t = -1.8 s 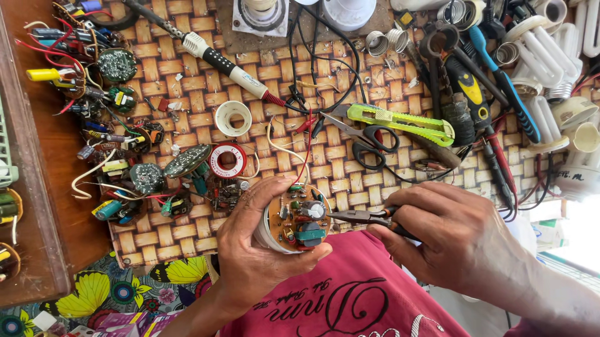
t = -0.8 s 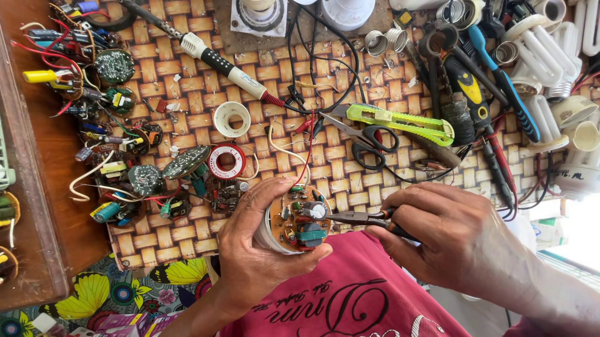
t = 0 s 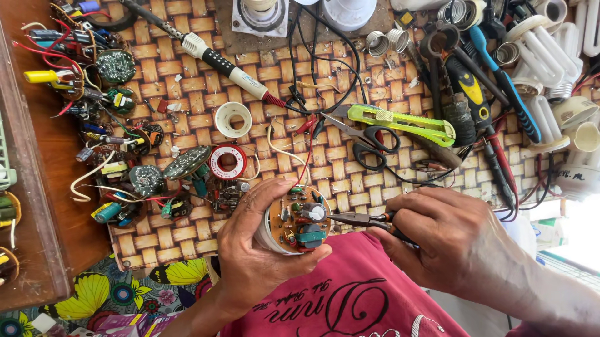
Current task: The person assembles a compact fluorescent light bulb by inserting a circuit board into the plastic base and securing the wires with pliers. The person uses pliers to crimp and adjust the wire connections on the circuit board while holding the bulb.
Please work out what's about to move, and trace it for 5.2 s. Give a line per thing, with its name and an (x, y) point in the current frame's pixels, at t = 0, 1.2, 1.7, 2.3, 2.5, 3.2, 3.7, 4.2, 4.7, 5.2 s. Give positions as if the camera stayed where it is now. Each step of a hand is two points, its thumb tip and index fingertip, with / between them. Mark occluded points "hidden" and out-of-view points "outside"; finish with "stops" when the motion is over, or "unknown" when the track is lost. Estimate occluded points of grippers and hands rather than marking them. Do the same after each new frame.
white spiral fluorescent bulb with circuit board: (293, 220) (288, 205) (292, 204) (289, 199) (290, 200) (288, 202) (292, 205) (294, 205) (293, 203) (292, 198)
needle-nose pliers with dark handles: (380, 222) (372, 210) (374, 204) (382, 196) (382, 197) (371, 199) (364, 196) stops
left hand: (327, 246)/(286, 184) (325, 223)/(274, 173) (328, 220)/(275, 171) (322, 216)/(273, 167) (326, 218)/(275, 165) (320, 224)/(276, 167) (308, 219)/(274, 167) (306, 221)/(278, 167) (301, 218)/(274, 164) (310, 220)/(282, 162)
right hand: (373, 231)/(407, 238) (364, 222)/(399, 223) (365, 213)/(397, 215) (375, 204)/(396, 205) (372, 207)/(389, 201) (361, 207)/(390, 213) (354, 201)/(379, 207) (357, 206)/(378, 211) (354, 201)/(373, 207) (355, 203)/(377, 211)

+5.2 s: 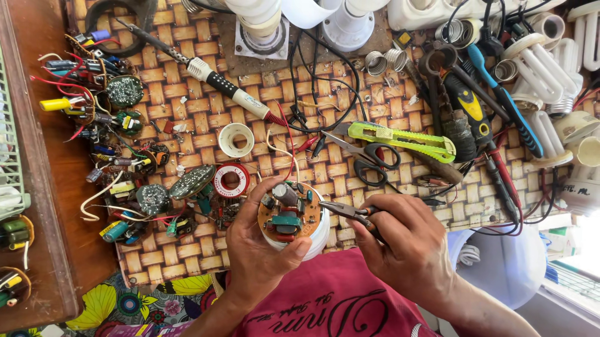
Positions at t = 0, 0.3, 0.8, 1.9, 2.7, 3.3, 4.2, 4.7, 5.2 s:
white spiral fluorescent bulb with circuit board: (292, 218) (293, 218) (298, 219) (298, 221) (310, 235) (307, 236) (302, 228) (308, 225) (303, 229)
needle-nose pliers with dark handles: (363, 216) (364, 216) (372, 215) (382, 192) (377, 201) (377, 201) (377, 201) (385, 196) (401, 211)
left hand: (309, 241)/(282, 181) (313, 240)/(282, 182) (320, 250)/(290, 185) (329, 243)/(293, 185) (339, 271)/(310, 199) (335, 272)/(305, 202) (336, 259)/(296, 196) (339, 255)/(298, 193) (326, 266)/(297, 196)
right hand: (354, 223)/(377, 230) (356, 225)/(375, 230) (363, 222)/(383, 229) (372, 197)/(392, 200) (316, 283)/(318, 197) (310, 274)/(316, 200) (353, 285)/(351, 192) (378, 204)/(391, 184) (394, 222)/(416, 218)

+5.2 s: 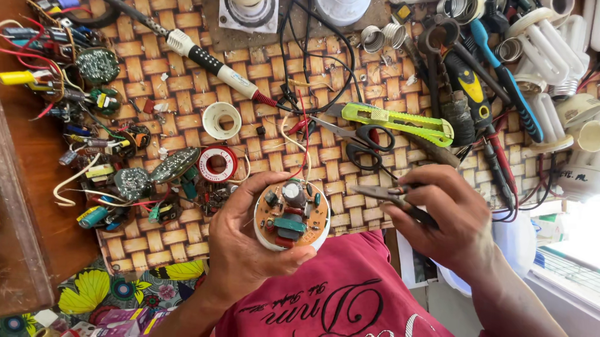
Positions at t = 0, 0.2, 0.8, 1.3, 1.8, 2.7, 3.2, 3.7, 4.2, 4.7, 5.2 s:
white spiral fluorescent bulb with circuit board: (292, 215) (294, 223) (290, 221) (288, 221) (286, 220) (285, 221) (285, 220) (285, 220) (283, 236) (285, 237) (279, 222)
needle-nose pliers with dark handles: (396, 197) (385, 210) (375, 212) (374, 212) (373, 211) (369, 209) (365, 211) (366, 213) (361, 224) stops
left hand: (315, 254)/(286, 181) (313, 256)/(292, 183) (315, 253)/(288, 184) (312, 252)/(287, 186) (309, 247)/(285, 185) (307, 248)/(285, 186) (307, 248)/(286, 185) (307, 247)/(287, 185) (295, 258)/(298, 193) (300, 264)/(303, 202) (301, 260)/(287, 187)
right hand: (388, 208)/(411, 205) (379, 225)/(395, 211) (372, 226)/(399, 218) (371, 223)/(397, 216) (371, 223)/(397, 217) (368, 220)/(386, 212) (366, 222)/(390, 217) (365, 223)/(395, 219) (361, 235)/(398, 222) (363, 233)/(394, 222) (365, 242)/(400, 237)

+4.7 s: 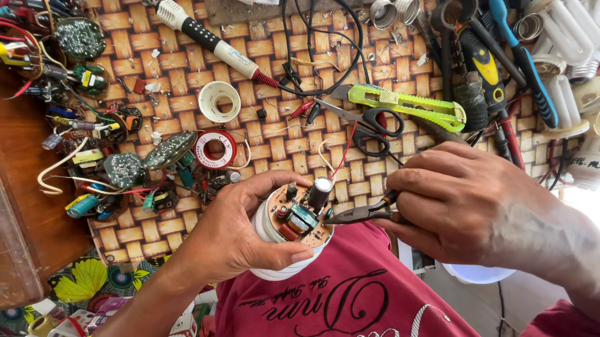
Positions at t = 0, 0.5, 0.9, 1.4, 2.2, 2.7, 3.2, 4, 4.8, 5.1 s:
white spiral fluorescent bulb with circuit board: (292, 227) (286, 210) (278, 217) (269, 214) (255, 199) (270, 209) (284, 223) stops
needle-nose pliers with dark handles: (379, 213) (380, 213) (387, 217) (393, 221) (371, 221) (385, 219) (395, 216) (386, 214) stops
left hand: (310, 255)/(311, 190) (310, 251)/(295, 173) (318, 255)/(267, 176) (292, 264)/(260, 209) (273, 237)/(268, 235) (300, 257)/(250, 195) (315, 273)/(273, 175) (326, 264)/(269, 180) (333, 254)/(275, 186) (334, 256)/(274, 185)
right hand: (377, 222)/(411, 211) (380, 232)/(417, 227) (388, 237)/(424, 238) (383, 239)/(409, 247) (372, 212)/(413, 253) (387, 224)/(377, 256) (387, 232)/(401, 217) (378, 228)/(403, 221) (381, 226)/(423, 228) (382, 225)/(413, 222)

